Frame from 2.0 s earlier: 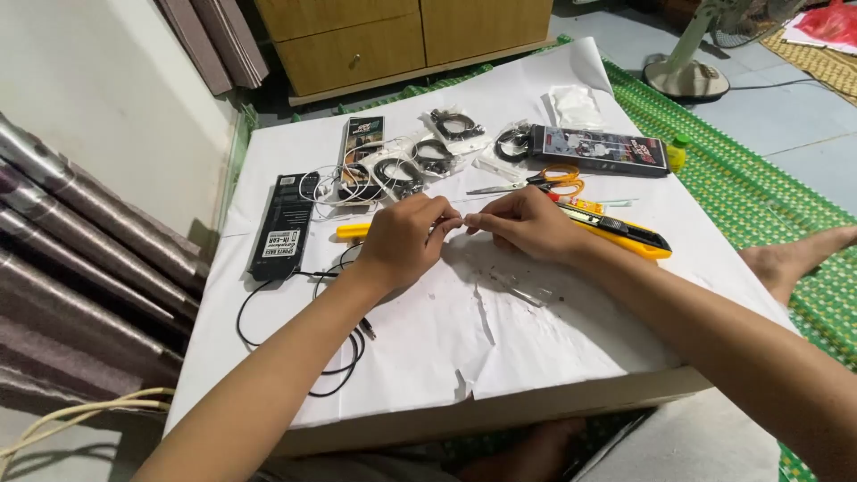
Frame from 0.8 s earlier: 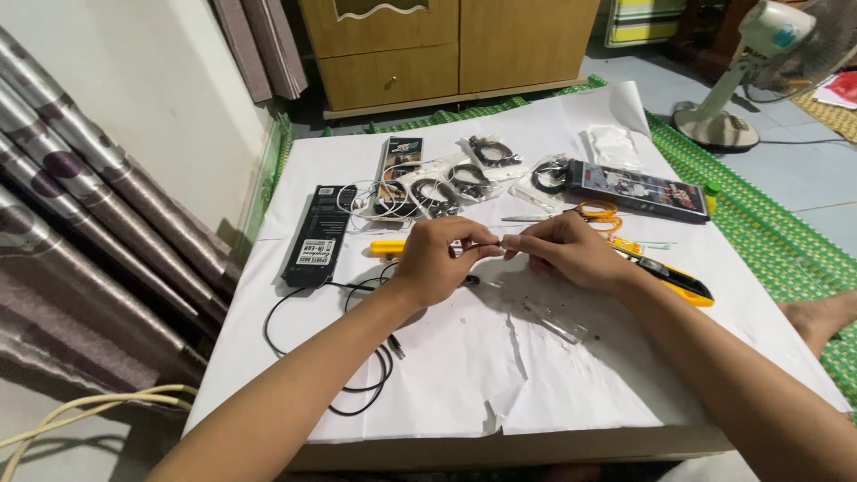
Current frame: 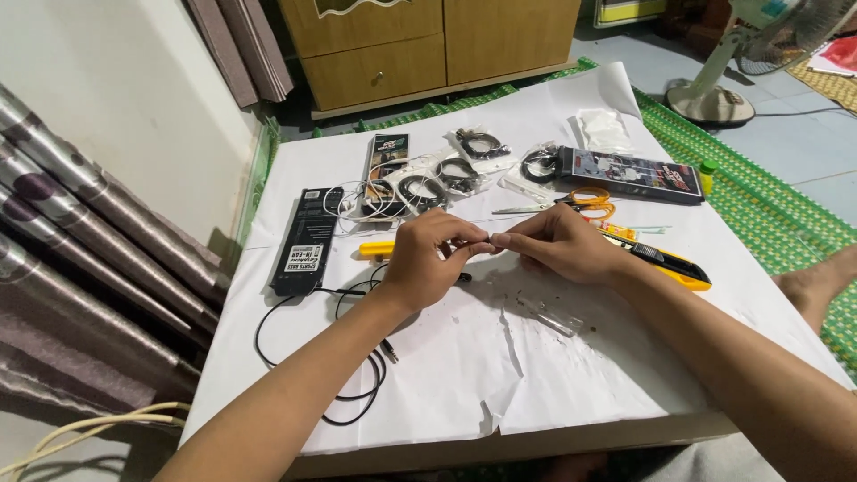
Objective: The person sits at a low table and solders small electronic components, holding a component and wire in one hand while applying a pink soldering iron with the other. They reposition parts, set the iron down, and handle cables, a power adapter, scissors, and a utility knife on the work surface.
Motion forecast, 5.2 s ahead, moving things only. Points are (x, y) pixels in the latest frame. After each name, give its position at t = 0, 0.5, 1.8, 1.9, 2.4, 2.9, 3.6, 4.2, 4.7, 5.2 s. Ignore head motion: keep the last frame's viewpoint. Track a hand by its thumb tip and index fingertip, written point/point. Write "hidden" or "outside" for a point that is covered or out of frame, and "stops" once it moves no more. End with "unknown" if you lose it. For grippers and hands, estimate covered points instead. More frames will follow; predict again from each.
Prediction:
black wired earphones: (475, 241) (474, 240) (478, 239) (477, 238) (468, 228) (466, 266) (475, 277) (482, 221) (483, 223) (484, 233)
pink pen-shaped soldering tool: (498, 240) (497, 241) (499, 236) (497, 236) (507, 216) (507, 218) (520, 209) (518, 207) (510, 223) (501, 232)
left hand: (488, 247)/(485, 238) (486, 241)/(482, 238) (490, 242)/(482, 240) (489, 241)/(482, 239) (478, 236)/(463, 233) (469, 259)/(457, 250) (471, 279)/(466, 271) (481, 226)/(477, 253) (483, 230)/(475, 253) (485, 239)/(477, 258)
right hand: (502, 244)/(491, 253) (501, 247)/(490, 244) (502, 236)/(493, 252) (502, 238)/(491, 252) (510, 218)/(504, 233) (516, 215)/(506, 230) (530, 203)/(520, 221) (534, 207)/(516, 230) (516, 234)/(507, 240) (510, 228)/(513, 267)

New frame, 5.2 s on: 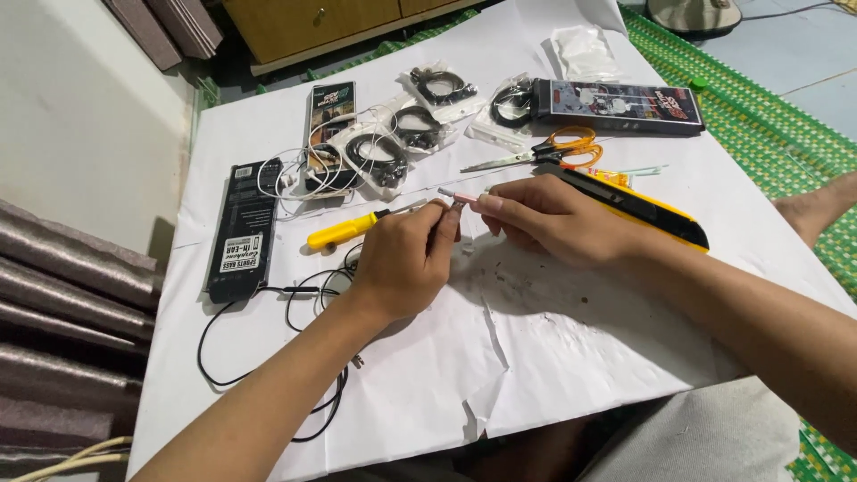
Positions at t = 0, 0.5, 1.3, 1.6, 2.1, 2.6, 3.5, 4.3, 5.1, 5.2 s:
black wired earphones: (457, 205) (454, 198) (453, 199) (455, 201) (444, 192) (442, 193) (447, 197) (447, 201) stops
pink pen-shaped soldering tool: (477, 204) (478, 196) (480, 195) (479, 195) (483, 203) (493, 200) (497, 202) (489, 210) (510, 199) (511, 203)
left hand: (459, 214)/(452, 235) (447, 204)/(448, 235) (442, 200)/(444, 232) (445, 201)/(447, 234) (433, 194)/(439, 222) (437, 196)/(438, 215) (442, 205)/(442, 215) (440, 203)/(439, 225) stops
right hand: (486, 198)/(495, 243) (484, 194)/(493, 237) (484, 195)/(494, 228) (481, 193)/(493, 228) (492, 205)/(503, 239) (495, 203)/(496, 225) (492, 204)/(487, 199) (490, 201)/(486, 231) (494, 206)/(496, 194) (495, 209)/(493, 198)

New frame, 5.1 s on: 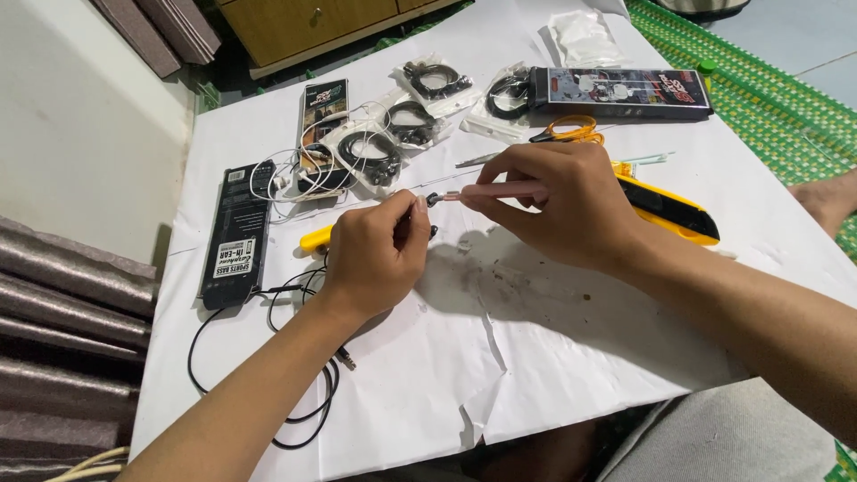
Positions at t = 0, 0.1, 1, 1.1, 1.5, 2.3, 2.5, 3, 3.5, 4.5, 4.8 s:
pink pen-shaped soldering tool: (493, 191) (493, 195) (486, 198) (486, 201) (478, 205) (474, 204) (472, 204) (490, 204) (475, 206) (494, 189) (491, 189)
right hand: (476, 199)/(478, 187) (478, 202)/(474, 190) (476, 184)/(482, 199) (476, 189)/(482, 206) (470, 184)/(478, 214) (475, 189)/(476, 217) (473, 202)/(471, 213) (475, 214)/(474, 197) (474, 197)/(477, 213) (472, 204)/(479, 190) (476, 196)/(477, 193)

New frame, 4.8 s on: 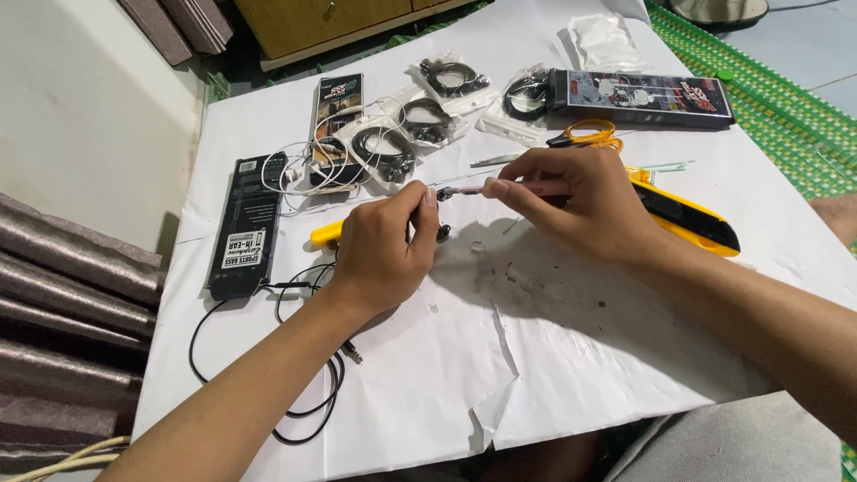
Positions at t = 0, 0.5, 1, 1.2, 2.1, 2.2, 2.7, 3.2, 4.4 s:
black wired earphones: (443, 194) (446, 195) (443, 195) (445, 194) (446, 199) (445, 200) (446, 204) (448, 215) (443, 201)
pink pen-shaped soldering tool: (512, 189) (512, 192) (507, 198) (510, 197) (511, 197) (511, 199) (509, 206) (510, 210) (479, 205)
left hand: (434, 194)/(434, 216) (436, 194)/(436, 224) (435, 192)/(435, 219) (438, 195)/(437, 220) (441, 201)/(439, 224) (441, 201)/(438, 222) (441, 199)/(436, 226) (446, 209)/(436, 240) (435, 198)/(439, 239)
right hand: (497, 195)/(497, 192) (494, 201)/(494, 185) (496, 206)/(484, 187) (493, 203)/(482, 185) (496, 199)/(485, 188) (497, 201)/(480, 188) (491, 211)/(477, 195) (490, 214)/(480, 207) (487, 219)/(465, 193)

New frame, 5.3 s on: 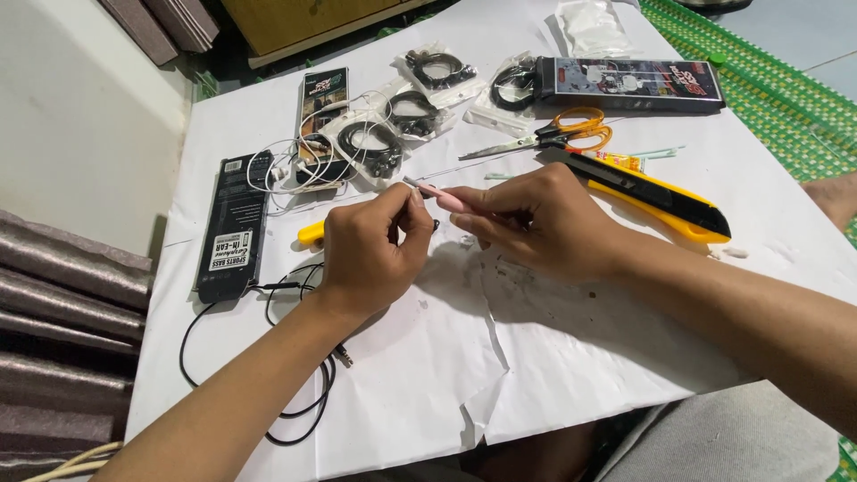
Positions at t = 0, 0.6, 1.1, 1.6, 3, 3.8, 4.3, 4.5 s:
black wired earphones: (423, 194) (424, 191) (425, 189) (428, 188) (406, 186) (426, 196) (413, 188) (413, 187)
left hand: (415, 191)/(411, 234) (418, 189)/(418, 227) (415, 188)/(419, 224) (419, 186)/(428, 219) (426, 184)/(433, 202) (442, 196)/(442, 222) (427, 185)/(435, 202) (428, 186)/(433, 198)

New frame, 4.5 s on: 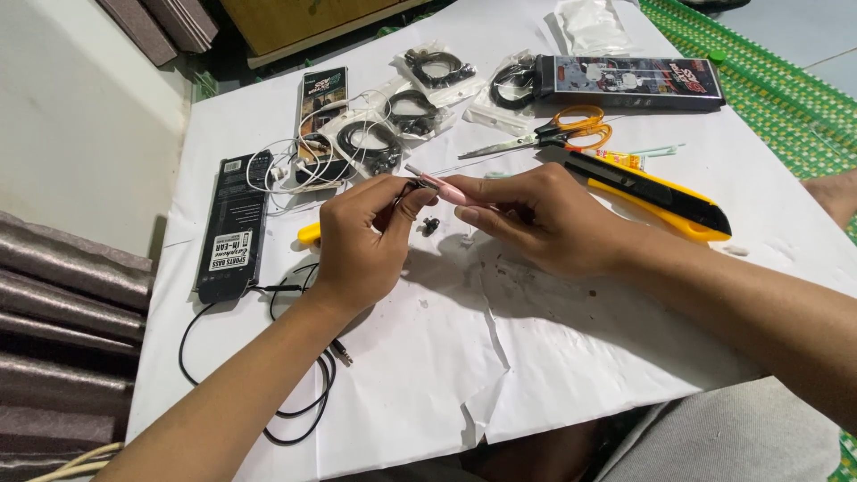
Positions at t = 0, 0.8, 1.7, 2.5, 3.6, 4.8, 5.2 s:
black wired earphones: (412, 186) (411, 182) (427, 190) stops
right hand: (468, 217)/(438, 183) (449, 217)/(421, 182) (459, 202)/(494, 246) (459, 203)/(504, 245) stops

